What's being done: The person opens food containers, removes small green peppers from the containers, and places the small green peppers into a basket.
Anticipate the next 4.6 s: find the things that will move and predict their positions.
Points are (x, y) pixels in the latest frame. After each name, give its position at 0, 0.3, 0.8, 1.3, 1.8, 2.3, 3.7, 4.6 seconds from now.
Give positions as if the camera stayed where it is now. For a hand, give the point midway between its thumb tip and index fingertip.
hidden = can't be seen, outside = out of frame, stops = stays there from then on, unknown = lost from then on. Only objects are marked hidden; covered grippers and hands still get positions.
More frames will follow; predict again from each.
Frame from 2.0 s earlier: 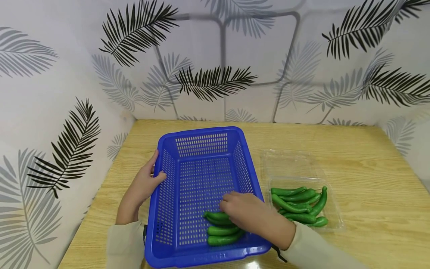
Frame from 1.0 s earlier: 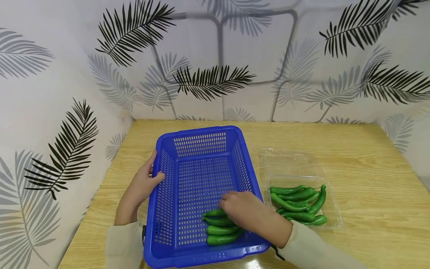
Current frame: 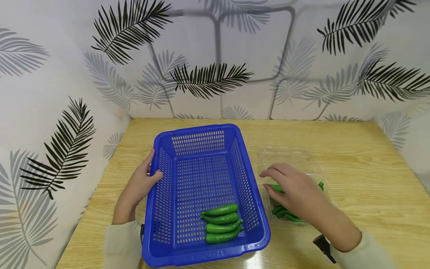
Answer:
small light green pepper: (283, 203) (283, 203) (281, 201) (279, 199) (284, 194) (282, 180) (220, 190) (212, 201)
right hand: (261, 179) (274, 186) (283, 200) (283, 200) (288, 194) (288, 181) (231, 184) (223, 193)

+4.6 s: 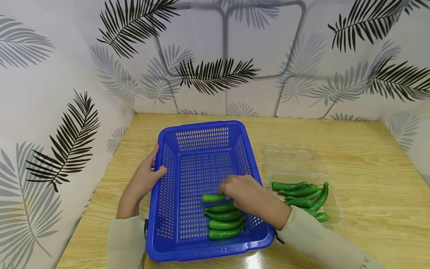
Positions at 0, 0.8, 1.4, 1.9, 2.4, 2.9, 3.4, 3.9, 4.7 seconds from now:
curved dark green pepper: (300, 203) (300, 203) (300, 203) (300, 203) (300, 203) (300, 203) (294, 203) (293, 203) (297, 189)
right hand: (227, 190) (230, 196) (220, 187) (235, 177) (255, 174) (278, 180) (293, 198) (294, 199) (296, 187)

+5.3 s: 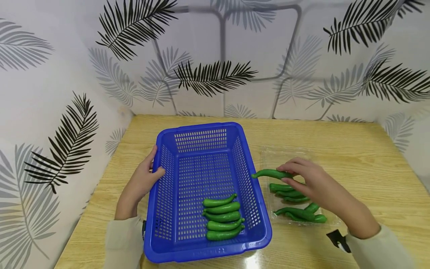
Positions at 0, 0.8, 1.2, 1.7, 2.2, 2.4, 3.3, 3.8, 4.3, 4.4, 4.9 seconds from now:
curved dark green pepper: (274, 173) (231, 176) (219, 181) (216, 186) (217, 192) (217, 192) (216, 185) (222, 185) stops
right hand: (276, 174) (237, 174) (227, 178) (223, 182) (225, 184) (226, 184) (220, 184) (230, 181) (251, 175) (255, 175) (280, 177)

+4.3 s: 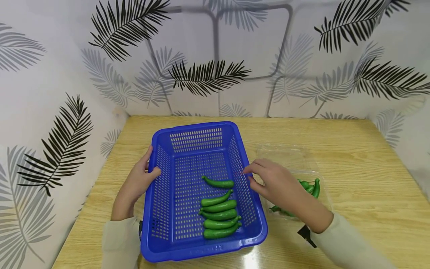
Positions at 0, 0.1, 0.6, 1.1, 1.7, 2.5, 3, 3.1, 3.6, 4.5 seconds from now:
small green pepper: (281, 184) (281, 184) (281, 184) (275, 183) (272, 186) (278, 176) (279, 172) (276, 170) (249, 168) (212, 178)
right hand: (246, 173) (250, 172) (275, 175) (273, 180) (268, 185) (271, 174) (271, 168) (268, 167) (244, 169) (216, 176)

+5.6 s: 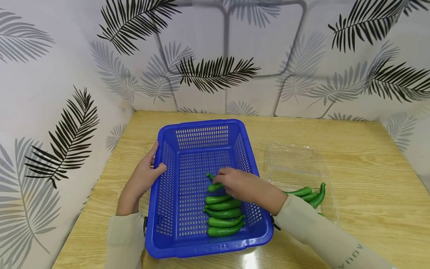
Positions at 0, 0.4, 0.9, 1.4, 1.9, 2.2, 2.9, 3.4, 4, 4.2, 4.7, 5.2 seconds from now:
small green pepper: (216, 187) (219, 190) (218, 192) (225, 190) stops
slender green pepper: (294, 207) (294, 207) (294, 207) (294, 207) (294, 207) (294, 207) (286, 202) (285, 202) (288, 183) (284, 173) (251, 165) (225, 173)
right hand: (220, 181) (223, 187) (223, 187) (216, 181) (241, 171) (261, 174) (284, 199) (285, 200) (287, 183) (283, 174) (254, 167) (230, 172)

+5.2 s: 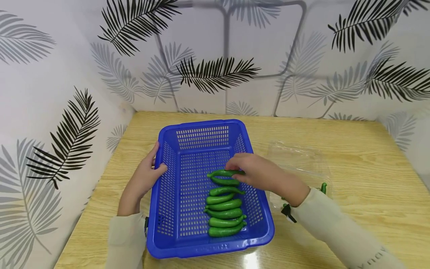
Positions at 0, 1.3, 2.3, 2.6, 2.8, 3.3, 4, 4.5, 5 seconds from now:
slender green pepper: (225, 173) (221, 184) (226, 184) stops
right hand: (231, 172) (227, 178) (255, 170) (273, 177) (282, 182) (293, 195) (292, 194) (291, 185) (287, 176)

